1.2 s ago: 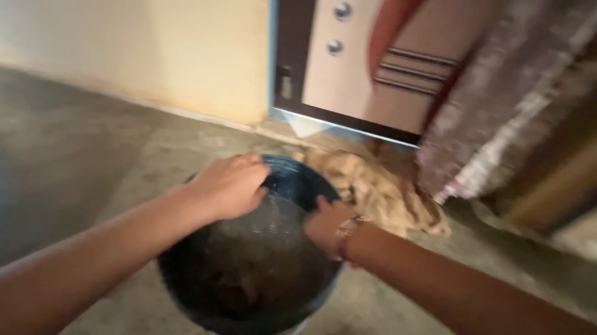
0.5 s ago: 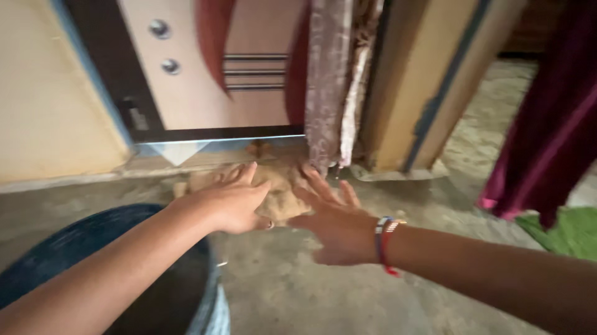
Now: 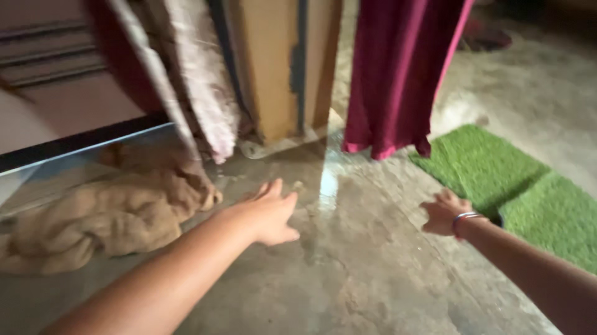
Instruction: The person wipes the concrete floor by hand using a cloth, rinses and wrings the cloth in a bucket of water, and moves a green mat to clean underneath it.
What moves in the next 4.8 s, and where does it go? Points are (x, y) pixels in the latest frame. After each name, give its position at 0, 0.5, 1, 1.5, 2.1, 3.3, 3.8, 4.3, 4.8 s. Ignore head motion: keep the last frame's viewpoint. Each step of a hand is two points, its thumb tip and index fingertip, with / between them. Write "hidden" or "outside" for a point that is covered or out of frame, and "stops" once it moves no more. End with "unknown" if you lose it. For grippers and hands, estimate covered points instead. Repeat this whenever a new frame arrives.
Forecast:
green artificial grass mat: (518, 194) (532, 200) (503, 236) hidden hidden hidden hidden hidden hidden
left hand: (294, 237)/(294, 191) (358, 221)/(355, 195) (347, 236)/(343, 218) (338, 242)/(334, 228) (331, 248)/(329, 228) outside outside outside unknown
right hand: (425, 232)/(418, 204) (483, 236)/(490, 222) (432, 217)/(446, 196) (382, 192)/(398, 179) (430, 250)/(453, 226) outside outside outside unknown

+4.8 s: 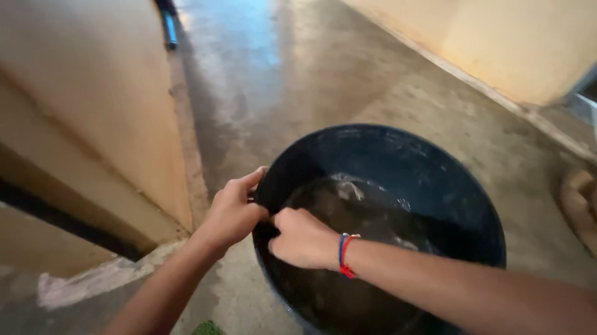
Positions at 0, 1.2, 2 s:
dark blue bucket: (379, 234) (350, 227) hidden
left hand: (262, 213)/(262, 166) (345, 134)/(342, 131) unknown
right hand: (273, 242)/(275, 238) (374, 151)/(373, 111) unknown

